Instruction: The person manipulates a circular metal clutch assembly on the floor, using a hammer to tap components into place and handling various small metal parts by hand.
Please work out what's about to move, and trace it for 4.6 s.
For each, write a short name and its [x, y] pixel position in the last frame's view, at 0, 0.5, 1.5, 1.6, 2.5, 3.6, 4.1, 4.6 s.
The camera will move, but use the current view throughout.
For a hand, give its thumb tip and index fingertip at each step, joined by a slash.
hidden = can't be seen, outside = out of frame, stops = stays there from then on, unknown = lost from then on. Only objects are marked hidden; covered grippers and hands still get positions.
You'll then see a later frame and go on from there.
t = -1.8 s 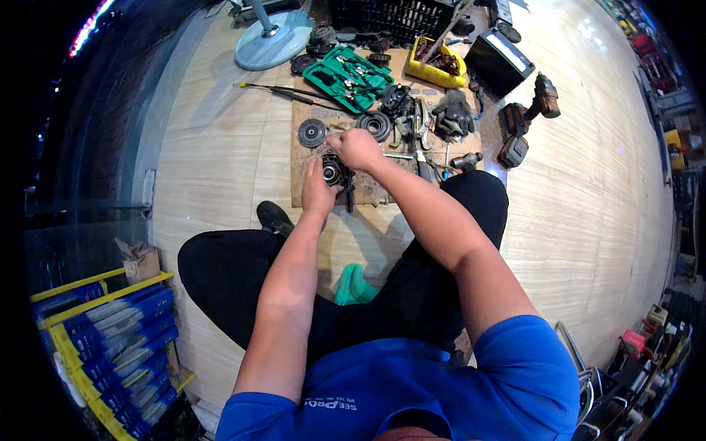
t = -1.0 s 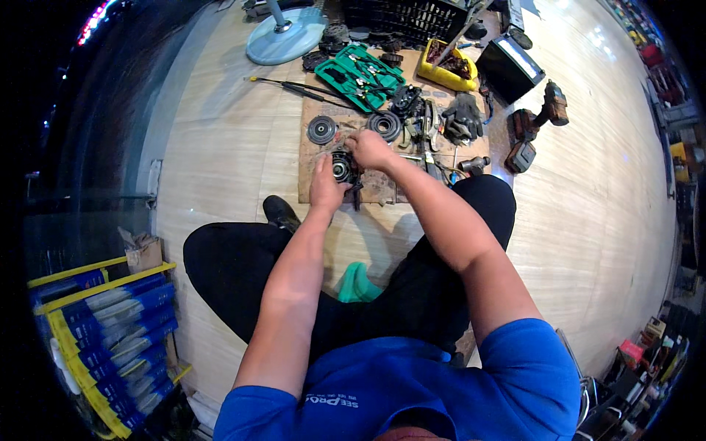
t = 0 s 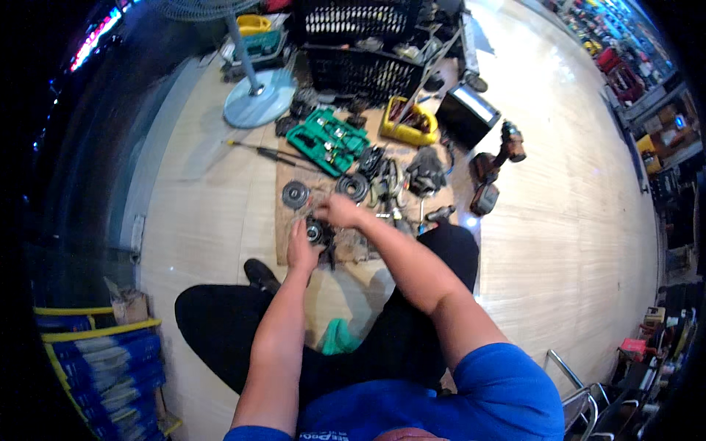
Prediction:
right hand: [317, 217]/[318, 210] [323, 229]/[322, 221] [319, 199]/[331, 209] [320, 199]/[330, 206] [334, 179]/[335, 186] [331, 215]/[340, 214] stops

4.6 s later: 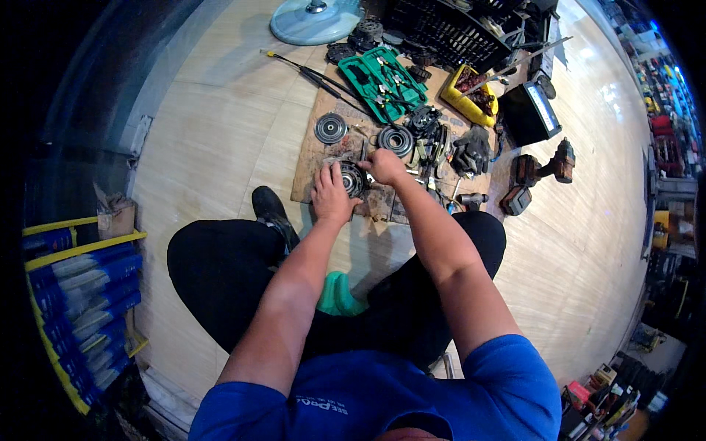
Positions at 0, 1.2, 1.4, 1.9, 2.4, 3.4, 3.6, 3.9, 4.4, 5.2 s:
black clutch pulley: [395, 141] [395, 141] [395, 141] [395, 141] [395, 141] [391, 136] [387, 134] [416, 138] [396, 246] [369, 231]
left hand: [358, 201]/[335, 161] [359, 197]/[335, 159] [360, 198]/[336, 158] [349, 200]/[330, 160] [336, 147]/[355, 86] [306, 136]/[317, 81] [306, 130]/[315, 74] [342, 126]/[334, 77] [364, 201]/[376, 204] [323, 186]/[374, 198]
right hand: [359, 164]/[371, 166] [410, 133]/[415, 140] [432, 153]/[435, 159] [413, 196]/[414, 192] [413, 191]/[413, 189] [384, 138]/[397, 142] [404, 128]/[394, 130] [450, 142]/[427, 128] [451, 231]/[416, 217] [408, 210]/[409, 208]

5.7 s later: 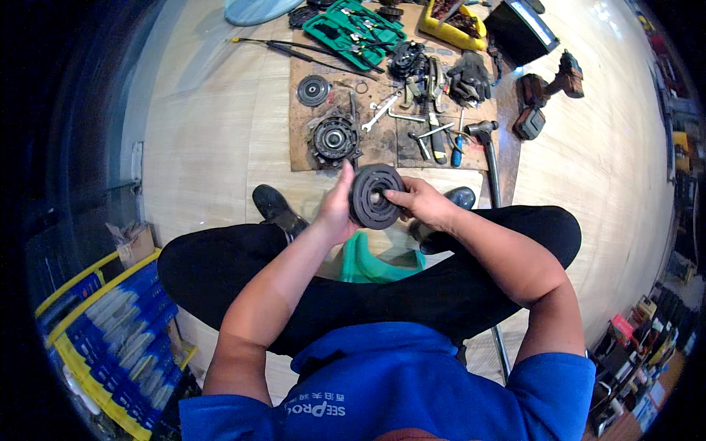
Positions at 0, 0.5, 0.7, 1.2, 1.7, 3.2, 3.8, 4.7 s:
black clutch pulley: [376, 196] [341, 190] [323, 168] [322, 146] stops
left hand: [345, 163]/[383, 175] [339, 164]/[343, 166] [325, 149]/[323, 146] [321, 139]/[316, 132] [321, 142]/[314, 132] stops
right hand: [384, 192]/[383, 196] [364, 171]/[371, 174] [350, 149]/[356, 153] [352, 135]/[355, 143] [350, 136]/[355, 143] stops

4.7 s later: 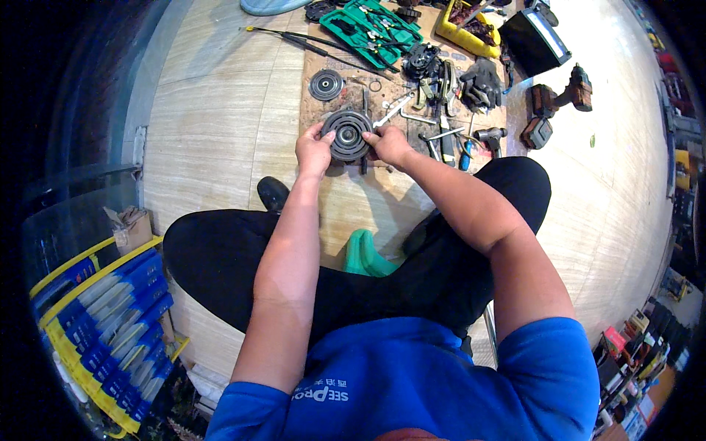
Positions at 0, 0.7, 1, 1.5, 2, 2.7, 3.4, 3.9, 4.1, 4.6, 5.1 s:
left hand: [334, 133]/[325, 123] [335, 131]/[326, 122] [338, 131]/[328, 122] [335, 132]/[326, 122] [335, 133]/[327, 124] [335, 131]/[325, 122] [349, 159]/[331, 121] [349, 138]/[330, 111] [344, 142]/[329, 115] [353, 137]/[331, 121] [335, 119]/[334, 128]
right hand: [361, 134]/[368, 144] [364, 134]/[372, 142] [366, 134]/[372, 140] [364, 134]/[370, 142] [365, 135]/[373, 141] [360, 138]/[373, 133] [356, 167]/[361, 114] [354, 148]/[338, 112] [351, 153]/[337, 117] [354, 148]/[340, 104] [355, 106]/[368, 115]

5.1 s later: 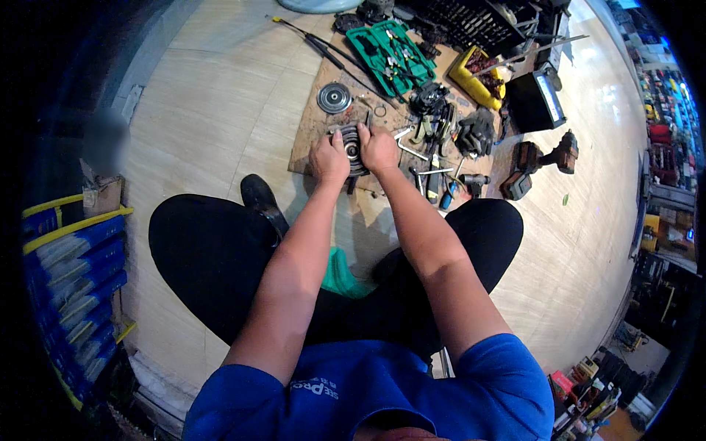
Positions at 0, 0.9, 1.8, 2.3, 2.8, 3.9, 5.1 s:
left hand: [338, 134]/[333, 142] [337, 135]/[329, 145] [342, 134]/[333, 144] [353, 163]/[342, 140] [355, 160]/[340, 144] [349, 132]/[329, 135] [354, 128]/[334, 136]
right hand: [361, 127]/[369, 139] [356, 125]/[367, 135] [363, 127]/[371, 139] [357, 159]/[370, 157] [361, 157]/[373, 156] [368, 152]/[367, 160] [370, 149]/[367, 161]

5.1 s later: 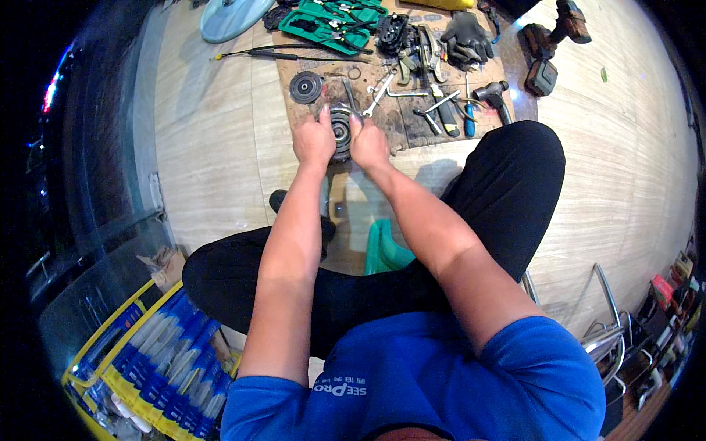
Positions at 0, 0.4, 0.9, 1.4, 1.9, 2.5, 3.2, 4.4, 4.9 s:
black clutch pulley: [338, 132] [340, 133] [341, 135] [339, 133] [339, 133] [343, 129] [339, 134] [350, 124] [355, 124]
ball-peen hammer: [501, 109] [501, 109] [501, 109] [501, 109] [501, 109] [501, 109] [503, 116] [420, 134] [372, 145]
left hand: [326, 108]/[317, 124] [328, 108]/[318, 122] [329, 112]/[319, 124] [326, 111]/[318, 126] [321, 106]/[317, 121] [314, 121]/[314, 128] [312, 123]/[317, 128] [321, 115]/[326, 117] [327, 113]/[331, 114]
right hand: [353, 118]/[362, 128] [355, 119]/[366, 128] [340, 98]/[358, 84] [343, 100]/[359, 89] [357, 120]/[366, 123] [362, 119]/[367, 120] [505, 126]/[513, 125] [417, 128]/[432, 122] [381, 141]/[392, 134]

